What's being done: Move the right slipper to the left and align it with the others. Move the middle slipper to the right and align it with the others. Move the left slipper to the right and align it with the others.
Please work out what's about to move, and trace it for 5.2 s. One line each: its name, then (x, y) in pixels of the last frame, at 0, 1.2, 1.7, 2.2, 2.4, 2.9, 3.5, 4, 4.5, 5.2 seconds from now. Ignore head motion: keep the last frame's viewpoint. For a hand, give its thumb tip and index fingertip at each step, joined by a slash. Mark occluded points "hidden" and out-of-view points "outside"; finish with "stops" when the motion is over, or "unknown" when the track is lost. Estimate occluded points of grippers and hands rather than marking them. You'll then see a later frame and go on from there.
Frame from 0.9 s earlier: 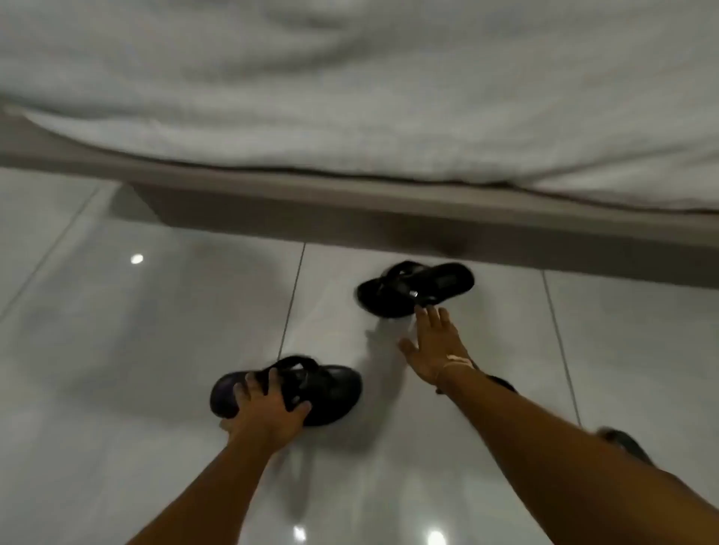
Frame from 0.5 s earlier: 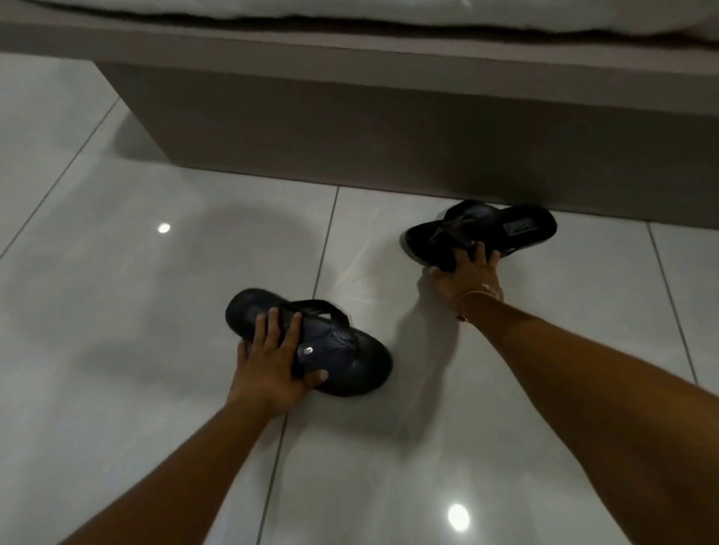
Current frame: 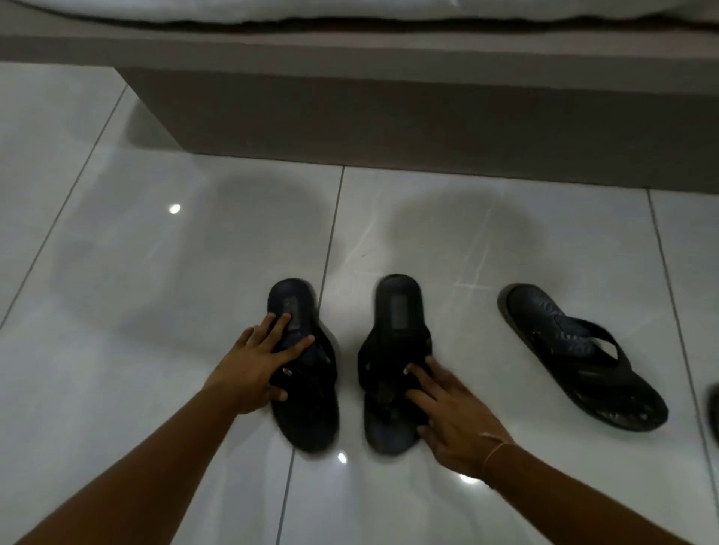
dark navy flip-flop: (303, 365) (290, 403) (290, 403) (290, 403) (290, 403) (290, 403) (290, 403) (238, 425) (199, 421) (207, 436)
dark navy flip-flop: (395, 364) (345, 411) (345, 411) (345, 411) (345, 411) (345, 411) (345, 411) (314, 420) (271, 416) (273, 410)
gray patterned flip-flop: (584, 357) (597, 361) (597, 433) (685, 489) outside outside outside stops
gray patterned flip-flop: (713, 414) outside (694, 453) outside outside outside outside stops
left hand: (287, 396)/(308, 332) (595, 394)/(585, 329) (563, 466)/(598, 403) (657, 526)/(681, 445) outside outside (330, 462)/(346, 374) (215, 468)/(239, 380) (176, 464)/(199, 376) (337, 506)/(359, 415)
right hand: (420, 431)/(404, 392) outside (683, 507)/(702, 431) outside outside outside (475, 503)/(488, 431) (307, 483)/(315, 408) (257, 478)/(272, 407) outside/(492, 487)

